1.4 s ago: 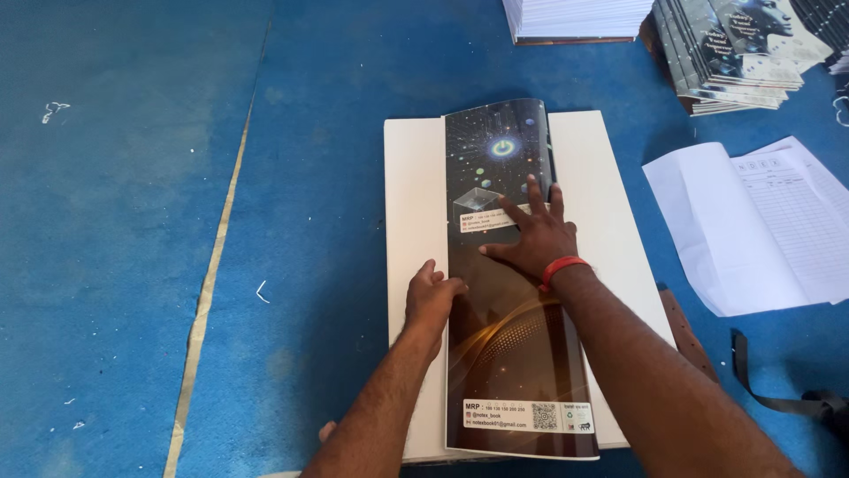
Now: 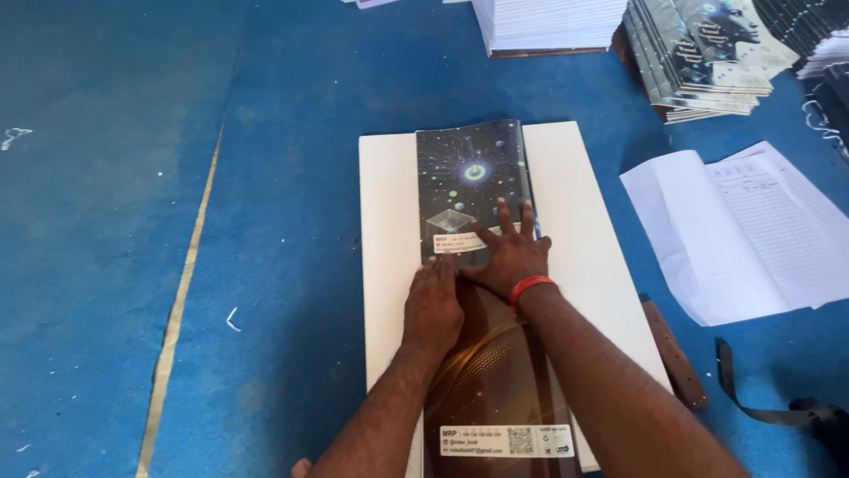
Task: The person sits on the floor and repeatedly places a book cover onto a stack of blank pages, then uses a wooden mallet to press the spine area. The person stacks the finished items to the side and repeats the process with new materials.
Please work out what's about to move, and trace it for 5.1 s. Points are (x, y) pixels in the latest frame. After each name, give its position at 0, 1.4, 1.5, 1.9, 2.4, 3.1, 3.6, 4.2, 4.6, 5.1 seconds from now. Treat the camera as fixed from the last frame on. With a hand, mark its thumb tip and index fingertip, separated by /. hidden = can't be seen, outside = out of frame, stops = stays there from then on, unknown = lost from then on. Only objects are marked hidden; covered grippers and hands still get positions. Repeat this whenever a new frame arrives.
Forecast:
brown wooden pressing block: (674, 353) (674, 353) (670, 351) (666, 309) (552, 248) (543, 258) (566, 283) (582, 315) (587, 344) (594, 393)
left hand: (446, 291)/(445, 254) (446, 293)/(448, 259) (445, 293)/(449, 258) (446, 294)/(458, 259) (448, 295)/(458, 260) stops
right hand: (460, 277)/(475, 223) (660, 339)/(683, 316) (654, 347)/(678, 319) (643, 302)/(647, 300) (538, 259)/(527, 234) (527, 270)/(513, 249) (547, 301)/(537, 271) (572, 328)/(549, 303) (577, 355)/(552, 328) (581, 401)/(556, 369)

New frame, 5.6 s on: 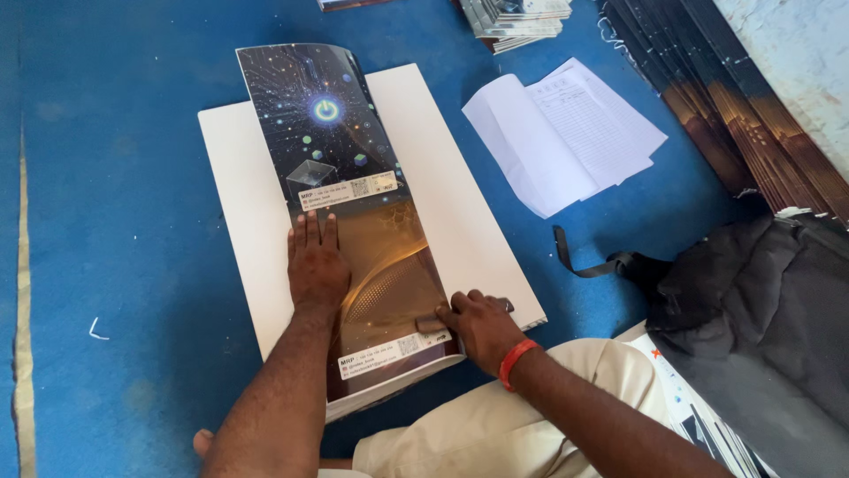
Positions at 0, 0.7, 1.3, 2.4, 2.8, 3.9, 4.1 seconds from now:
printed notebook cover with pages: (358, 223) (358, 231) (336, 248) stops
brown wooden pressing block: (463, 315) (449, 343) (429, 287) (409, 205) (406, 202) (394, 170) (389, 162)
left hand: (331, 245)/(329, 215) (330, 257)/(328, 223) (329, 273)/(314, 241) stops
right hand: (460, 326)/(441, 308) (456, 346)/(440, 339) (415, 336)/(413, 290) (399, 238)/(395, 205) (389, 229)/(388, 192) (379, 219)/(377, 185) (377, 208)/(374, 178)

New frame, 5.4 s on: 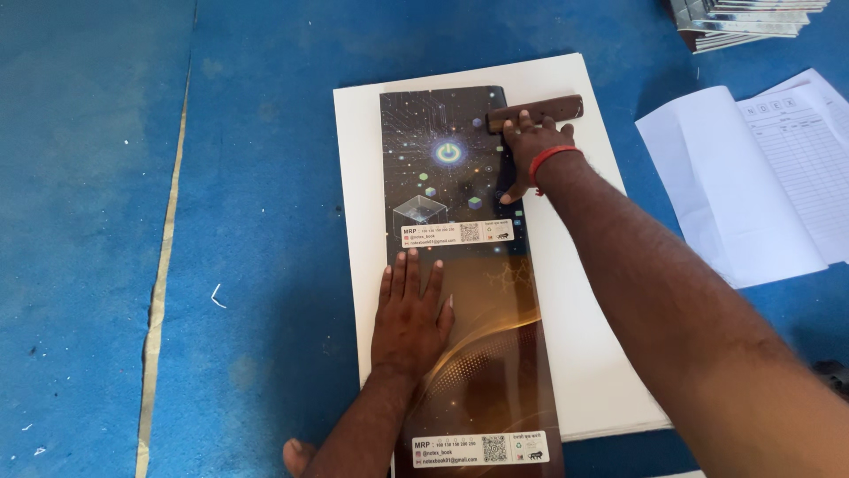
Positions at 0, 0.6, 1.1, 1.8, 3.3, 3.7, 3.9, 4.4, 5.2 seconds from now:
printed notebook cover with pages: (460, 268) (461, 267) (461, 264) (456, 270) (463, 296) (471, 306) (475, 325) (560, 321) (505, 275)
brown wooden pressing block: (535, 114) (535, 100) (555, 87) (617, 144) (679, 314) stops
left hand: (449, 300)/(436, 261) (448, 300)/(435, 262) (448, 299)/(436, 260) (445, 300)/(431, 259) (480, 366)/(460, 325) (522, 421)/(494, 375) (549, 417)/(514, 366) (567, 409)/(567, 317) (431, 371)/(425, 365)
right hand: (509, 209)/(507, 120) (502, 190)/(507, 103) (540, 113)/(530, 81) (608, 171)/(597, 139) (632, 363)/(634, 337) (540, 414)/(554, 378) (546, 430)/(543, 375) (611, 457)/(577, 377) (557, 407)/(549, 394)

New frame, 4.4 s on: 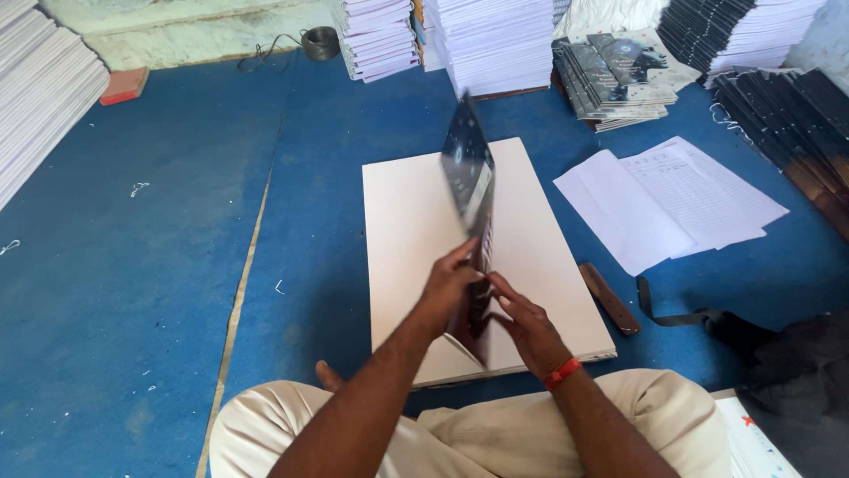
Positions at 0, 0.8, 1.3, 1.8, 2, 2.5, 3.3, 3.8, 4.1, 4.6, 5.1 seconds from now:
printed notebook cover with pages: (474, 232) (463, 248) (475, 246) (474, 243) (446, 250) (345, 243) (289, 264) (295, 257) stops
left hand: (479, 272)/(479, 234) (415, 321)/(411, 319) (425, 338)/(426, 345) (417, 329)/(421, 340) (406, 319)/(404, 331) (284, 293)/(269, 297) (286, 306)/(244, 279) (376, 315)/(364, 280) (409, 371)/(394, 305) stops
right hand: (508, 301)/(494, 277) (502, 337)/(499, 336) (515, 326)/(517, 324) (513, 328)/(516, 329) (496, 334)/(497, 336) (492, 339)/(496, 336) (486, 341)/(490, 337) (492, 336)/(494, 331) (496, 333)/(499, 329) (536, 315)/(569, 298) (556, 317)/(579, 273)

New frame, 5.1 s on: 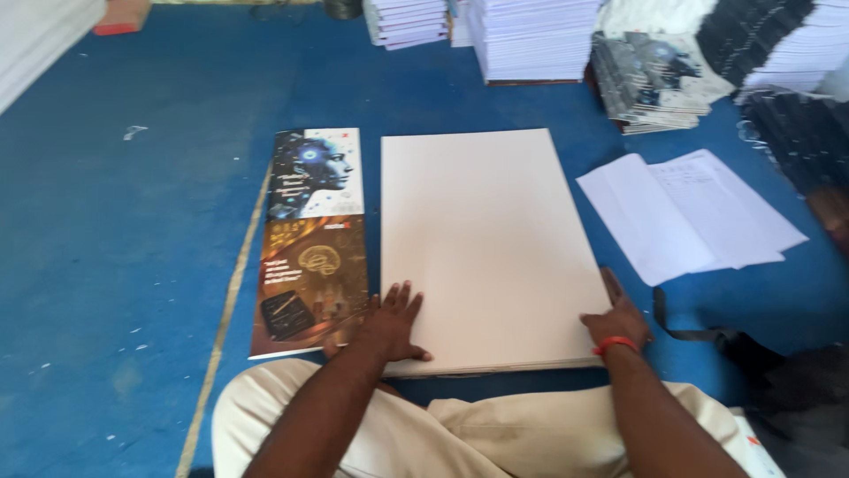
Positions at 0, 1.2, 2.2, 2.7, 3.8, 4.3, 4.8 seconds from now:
printed notebook cover with pages: (483, 244) (493, 234) (488, 196) (490, 202) (487, 224) stops
left hand: (428, 360)/(419, 292) (456, 326)/(456, 288) (484, 238)/(472, 200) (477, 249)/(469, 213) (443, 229)/(446, 235) (441, 232)/(442, 238) (456, 237)/(448, 225)
right hand: (584, 320)/(612, 278) (619, 266)/(610, 246) (453, 294)/(456, 282) (480, 217)/(492, 174) (471, 234)/(483, 190) stops

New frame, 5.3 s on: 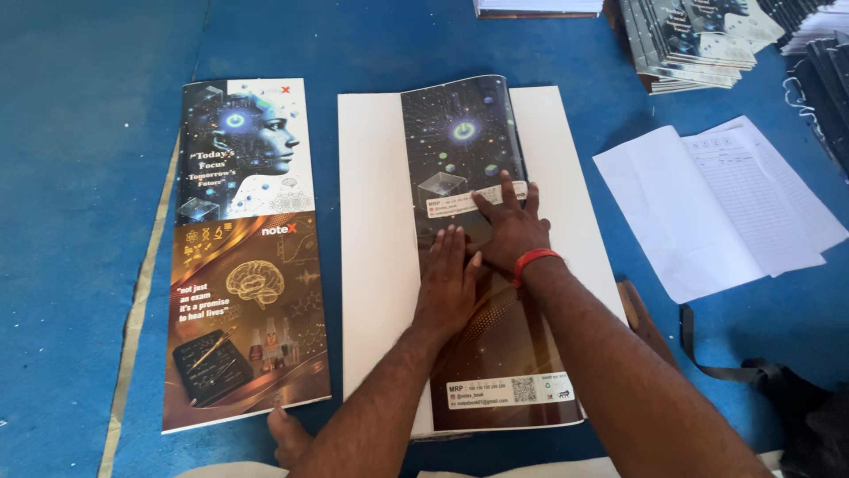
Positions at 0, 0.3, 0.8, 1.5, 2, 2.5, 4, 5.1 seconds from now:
brown wooden pressing block: (642, 319) (642, 319) (642, 319) (653, 317) (587, 237) (530, 217) (555, 279) (563, 340)
left hand: (477, 259)/(458, 229) (468, 260)/(460, 234) (468, 268)/(459, 238) (464, 268)/(456, 237) (465, 269)/(456, 237) (469, 273)/(471, 239) (467, 281)/(469, 241) (468, 282)/(470, 243)
right hand: (468, 254)/(473, 196) (486, 242)/(489, 199) (607, 301)/(572, 261) (643, 334)/(652, 314) (591, 244)/(584, 233) (521, 229)/(508, 214) (557, 288)/(535, 275) (572, 349)/(546, 331)

